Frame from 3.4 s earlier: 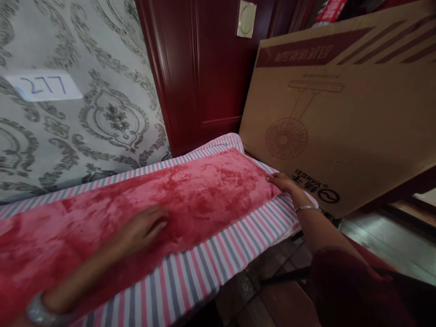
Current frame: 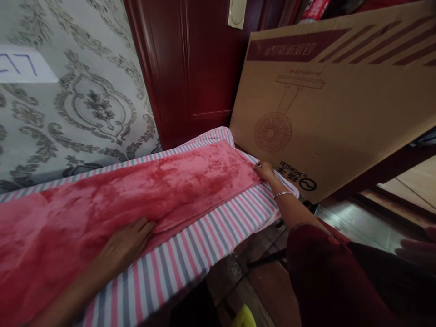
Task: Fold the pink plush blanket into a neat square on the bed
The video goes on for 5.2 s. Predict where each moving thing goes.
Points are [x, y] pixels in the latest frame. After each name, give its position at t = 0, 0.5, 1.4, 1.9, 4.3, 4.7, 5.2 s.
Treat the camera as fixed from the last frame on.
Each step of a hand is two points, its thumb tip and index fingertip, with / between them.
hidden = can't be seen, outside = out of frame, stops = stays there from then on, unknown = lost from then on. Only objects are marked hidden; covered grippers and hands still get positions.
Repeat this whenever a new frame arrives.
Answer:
pink plush blanket: [109, 204] [109, 203] [109, 201] [93, 213] [152, 188] [154, 185] [160, 176]
left hand: [145, 233]/[154, 229] [146, 232]/[152, 227] [146, 232]/[153, 227] [146, 233]/[154, 227] [240, 171]/[242, 167] [243, 174]/[246, 170] [243, 164]/[250, 161]
right hand: [254, 168]/[253, 169] [252, 157]/[250, 157] [234, 179]/[235, 169] [232, 175]/[230, 172] [236, 175]/[233, 167] [239, 176]/[234, 167] [239, 176]/[235, 166]

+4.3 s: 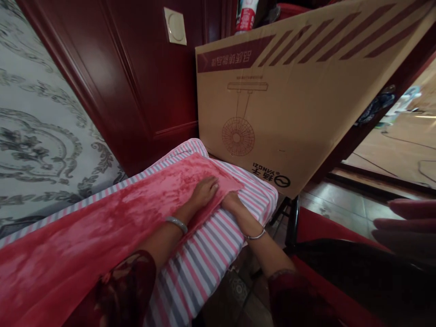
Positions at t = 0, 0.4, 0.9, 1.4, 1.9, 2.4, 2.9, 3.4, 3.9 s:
pink plush blanket: [112, 232] [115, 227] [123, 213] [133, 207] [123, 210] [121, 212] [119, 216] [138, 228] [144, 218]
left hand: [216, 184]/[218, 179] [220, 186]/[223, 181] [220, 175]/[227, 170] unknown
right hand: [214, 188]/[210, 181] [217, 190]/[210, 181] [217, 189]/[211, 179] [217, 190]/[210, 184] [217, 191]/[212, 186] [232, 191]/[224, 188] [238, 180]/[236, 180] stops

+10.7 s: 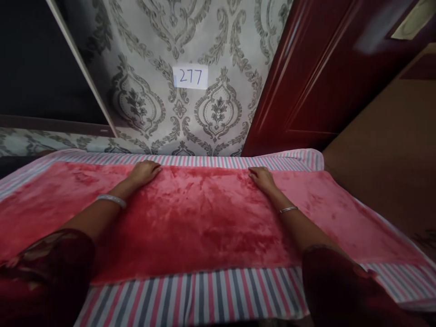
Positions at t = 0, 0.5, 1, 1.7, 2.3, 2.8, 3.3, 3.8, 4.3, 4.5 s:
pink plush blanket: [198, 218] [201, 220] [203, 218] [201, 207] [192, 213] [175, 218] [191, 216] [188, 216] [182, 211] [183, 214]
left hand: [159, 169]/[161, 169] [161, 161]/[160, 163] [164, 166]/[165, 167] [173, 163]/[172, 164] [149, 174]/[152, 169] unknown
right hand: [251, 174]/[247, 171] [252, 167]/[250, 168] [252, 171]/[249, 172] [235, 168]/[235, 167] [237, 183]/[234, 175] [208, 194]/[203, 190] [198, 171]/[198, 171] [200, 171]/[200, 170] [189, 170]/[190, 170] [190, 171]/[192, 170]

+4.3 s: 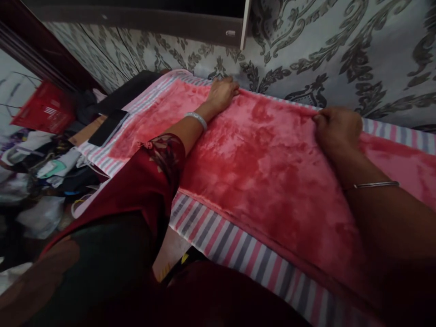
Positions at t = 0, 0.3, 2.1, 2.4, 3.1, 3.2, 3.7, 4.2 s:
pink plush blanket: [266, 168] [265, 171] [281, 174] [292, 178] [343, 197] [343, 197] [351, 198] [403, 211]
left hand: [237, 96]/[237, 99] [239, 100]/[236, 99] [113, 145]/[112, 149] unknown

